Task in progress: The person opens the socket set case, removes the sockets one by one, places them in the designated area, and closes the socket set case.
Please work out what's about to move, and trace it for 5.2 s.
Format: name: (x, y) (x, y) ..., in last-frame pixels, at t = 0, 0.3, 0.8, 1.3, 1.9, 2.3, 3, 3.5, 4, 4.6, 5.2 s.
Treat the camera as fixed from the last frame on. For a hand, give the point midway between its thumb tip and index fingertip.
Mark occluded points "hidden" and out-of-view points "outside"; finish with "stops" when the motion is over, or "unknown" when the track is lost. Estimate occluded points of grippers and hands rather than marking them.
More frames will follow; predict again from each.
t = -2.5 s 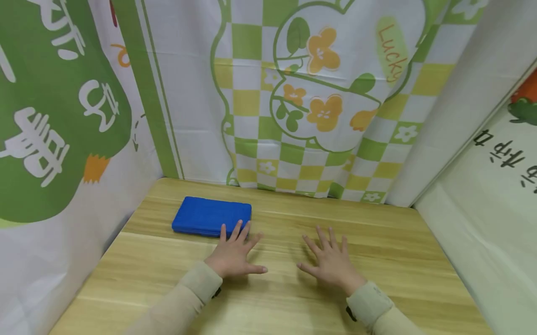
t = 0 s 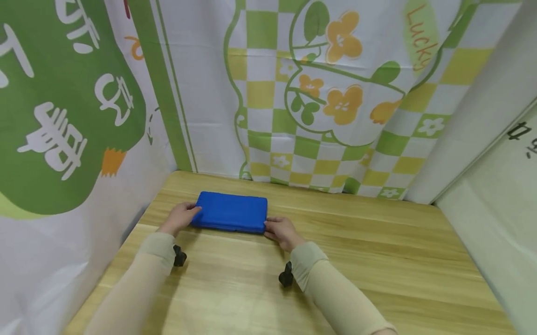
blue plastic socket set case: (231, 212) (235, 214) (250, 217) (265, 221) (279, 225) (284, 227) (283, 231) stops
left hand: (204, 205) (209, 207) (221, 211) (236, 219) (249, 220) (253, 223) (253, 228) (254, 227) (257, 223) (264, 230) (266, 229)
right hand: (269, 221) (275, 221) (288, 225) (304, 230) (318, 233) (323, 237) (324, 241) (324, 241) (328, 247) (309, 261) (298, 256)

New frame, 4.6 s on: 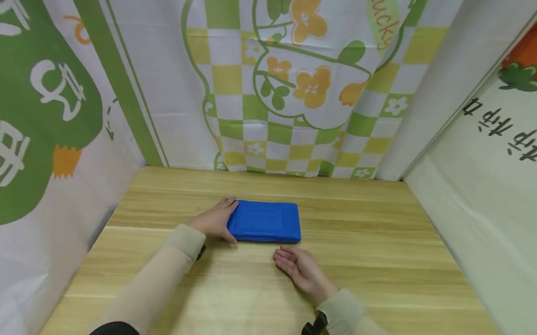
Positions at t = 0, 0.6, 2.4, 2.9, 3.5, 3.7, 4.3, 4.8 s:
right hand: (287, 247) (277, 243) (302, 239) (298, 229) (297, 233) stops

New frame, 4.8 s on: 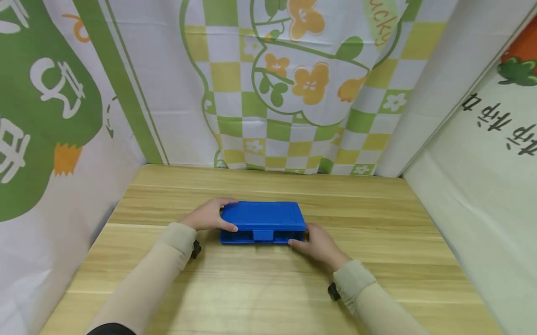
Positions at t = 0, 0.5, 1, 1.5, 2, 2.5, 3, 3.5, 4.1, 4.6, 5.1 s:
left hand: (243, 213) (243, 214) (234, 218) (234, 221) (233, 222) (233, 224) (235, 225) (235, 229) (234, 235) (235, 239) (239, 235)
right hand: (297, 232) (289, 224) (289, 221) (294, 206) (302, 186) (303, 179) (303, 176) (301, 175) (298, 186) (296, 192) (296, 193)

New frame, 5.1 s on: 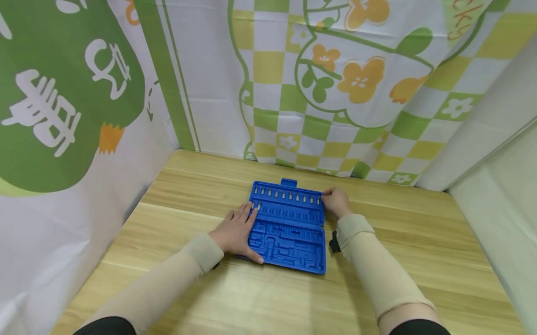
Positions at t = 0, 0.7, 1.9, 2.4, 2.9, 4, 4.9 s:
small silver bit socket: (258, 207) (258, 207) (258, 207) (258, 207) (258, 207) (256, 207) (284, 194)
right hand: (326, 196) (326, 196) (319, 191) (275, 193) (263, 201) (262, 199) (289, 186)

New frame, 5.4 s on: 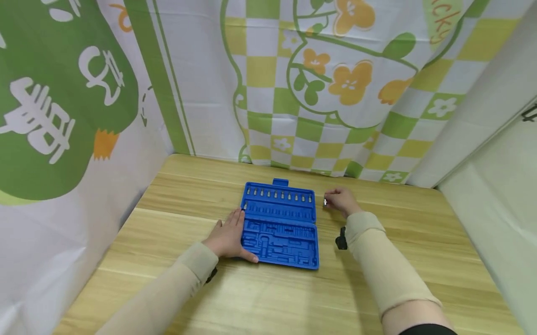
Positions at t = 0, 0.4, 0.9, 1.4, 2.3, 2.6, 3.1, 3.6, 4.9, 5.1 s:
small silver bit socket: (245, 207) (245, 207) (245, 207) (245, 207) (245, 207) (245, 207) (245, 207) (245, 206) (249, 201) (255, 199)
right hand: (326, 196) (330, 204) (330, 205) (331, 204) (268, 191) (255, 196) (249, 199) (248, 199) (255, 194) (260, 193)

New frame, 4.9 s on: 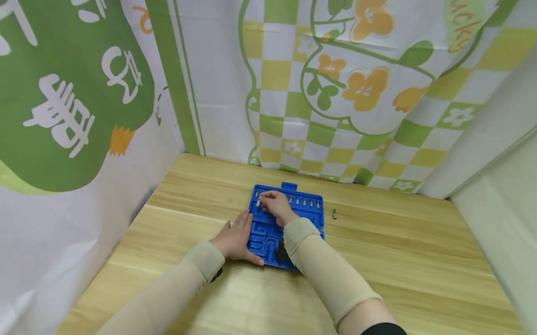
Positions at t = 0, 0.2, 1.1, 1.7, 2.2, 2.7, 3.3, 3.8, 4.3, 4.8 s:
small silver bit socket: (258, 203) (263, 201) (319, 200) (339, 208) (339, 214) (338, 214) (338, 214) (337, 216) (337, 216) hidden
right hand: (263, 196) (269, 195) (321, 193) (341, 203) (342, 210) (342, 211) (342, 210) (335, 198) (324, 201) (323, 202)

